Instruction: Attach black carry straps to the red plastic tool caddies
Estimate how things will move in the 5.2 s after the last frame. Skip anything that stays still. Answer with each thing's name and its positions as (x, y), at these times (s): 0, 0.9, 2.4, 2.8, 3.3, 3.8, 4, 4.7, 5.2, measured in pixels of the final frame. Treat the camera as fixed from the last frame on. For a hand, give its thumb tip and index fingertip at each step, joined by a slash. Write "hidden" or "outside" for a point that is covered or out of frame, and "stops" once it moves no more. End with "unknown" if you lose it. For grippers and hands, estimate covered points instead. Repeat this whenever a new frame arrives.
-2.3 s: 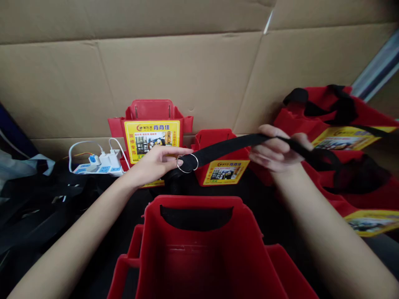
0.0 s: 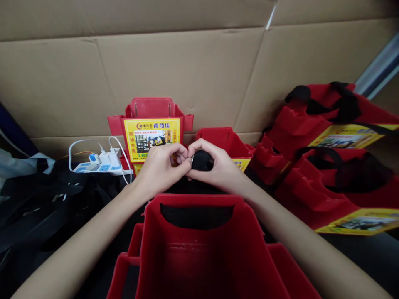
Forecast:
black carry strap: (199, 163) (198, 157) (189, 160) (189, 165) (192, 169) (192, 161) (190, 163) (189, 167) (187, 166)
left hand: (186, 161)/(188, 160) (189, 158)/(187, 156) (180, 164)/(172, 166) (181, 168)/(174, 165) (193, 173)/(183, 170) (194, 161)/(186, 159) (189, 163)/(181, 163) (188, 169)/(176, 174) (182, 172)/(167, 166)
right hand: (186, 173)/(190, 158) (204, 164)/(200, 155) (197, 168)/(201, 154) (201, 171)/(200, 158) (198, 177)/(196, 166) (197, 167)/(196, 159) (193, 169)/(194, 162) (193, 161)/(193, 163) (191, 162)/(192, 162)

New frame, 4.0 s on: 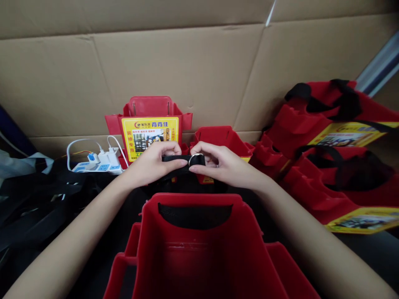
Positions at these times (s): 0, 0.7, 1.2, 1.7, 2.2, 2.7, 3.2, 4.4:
black carry strap: (189, 162) (188, 165) (186, 165) (197, 159) (248, 260) (204, 216) (177, 210) hidden
left hand: (188, 161)/(180, 162) (186, 168)/(175, 173) (180, 171)/(165, 165) (193, 169)/(183, 165) (220, 221)/(228, 233) (160, 257)/(192, 273) (152, 162)/(172, 161) (159, 243)/(182, 238)
right hand: (192, 168)/(193, 161) (192, 160)/(192, 162) (189, 161)/(190, 161) (206, 151)/(204, 149) (237, 205)/(218, 172) (236, 185)/(220, 186) (223, 268)/(221, 284) unknown

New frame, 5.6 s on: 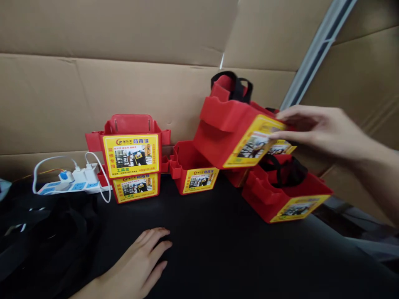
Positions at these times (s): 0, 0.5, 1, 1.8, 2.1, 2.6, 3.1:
red plastic tool caddy: (237, 129) hidden hidden (278, 163) stops
black carry strap: (235, 87) hidden hidden (289, 116) stops
left hand: (160, 261)/(174, 245) (161, 260)/(173, 245) (161, 261)/(174, 246) (151, 253)/(161, 223) (148, 244)/(158, 220) (148, 242)/(157, 221) (135, 150)/(129, 139)

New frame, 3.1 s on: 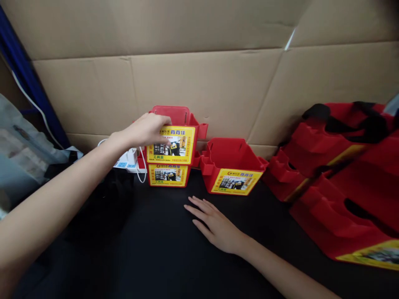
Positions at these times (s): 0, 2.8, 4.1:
red plastic tool caddy: (172, 137) (193, 212) (193, 212)
black carry strap: hidden (261, 160) (241, 137)
right hand: (196, 219)/(186, 205) (273, 155)/(263, 147) (247, 132)/(240, 138)

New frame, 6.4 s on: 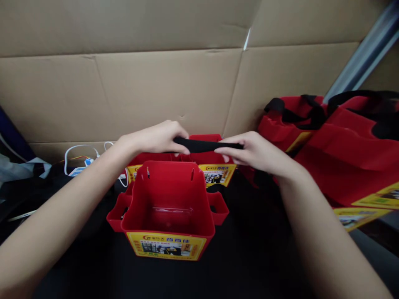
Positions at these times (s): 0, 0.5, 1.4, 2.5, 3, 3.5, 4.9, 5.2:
red plastic tool caddy: (168, 212) (169, 213) (165, 221) (175, 221) (172, 222) (168, 222) stops
black carry strap: (203, 146) (200, 152) (201, 173) (180, 202) (167, 238) (156, 228) (167, 182) (80, 200)
left hand: (192, 151)/(182, 151) (201, 160)/(199, 153) (178, 179)/(170, 181) (152, 230)/(149, 242) (196, 187)/(187, 189) (188, 185)/(174, 188) (69, 170)/(71, 182) (62, 133)/(54, 148)
right hand: (215, 153)/(215, 157) (198, 158)/(188, 145) (196, 179)/(187, 181) (199, 178)/(182, 170) (198, 180)/(183, 175) (197, 180)/(185, 178) (234, 213)/(227, 202) (206, 213)/(184, 200)

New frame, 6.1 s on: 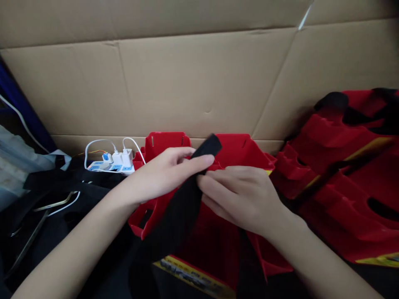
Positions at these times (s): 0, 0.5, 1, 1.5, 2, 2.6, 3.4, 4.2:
red plastic tool caddy: (203, 233) (201, 233) (202, 244) (203, 245) (202, 244) stops
black carry strap: (181, 208) (171, 185) (178, 186) (179, 187) (182, 183) (201, 169) (207, 169) (206, 215)
left hand: (211, 156)/(206, 175) (162, 186)/(155, 196) (169, 185)/(158, 195) (170, 187)/(158, 198) (176, 186)/(175, 187) (176, 184)/(171, 188) (176, 186)/(168, 192) (174, 189)/(171, 192)
right hand: (204, 181)/(203, 189) (204, 179)/(193, 169) (206, 175)/(194, 183) (203, 187)/(186, 180) (210, 167)/(205, 167) (214, 162)/(211, 160) (241, 151)/(240, 153) (227, 158)/(223, 158)

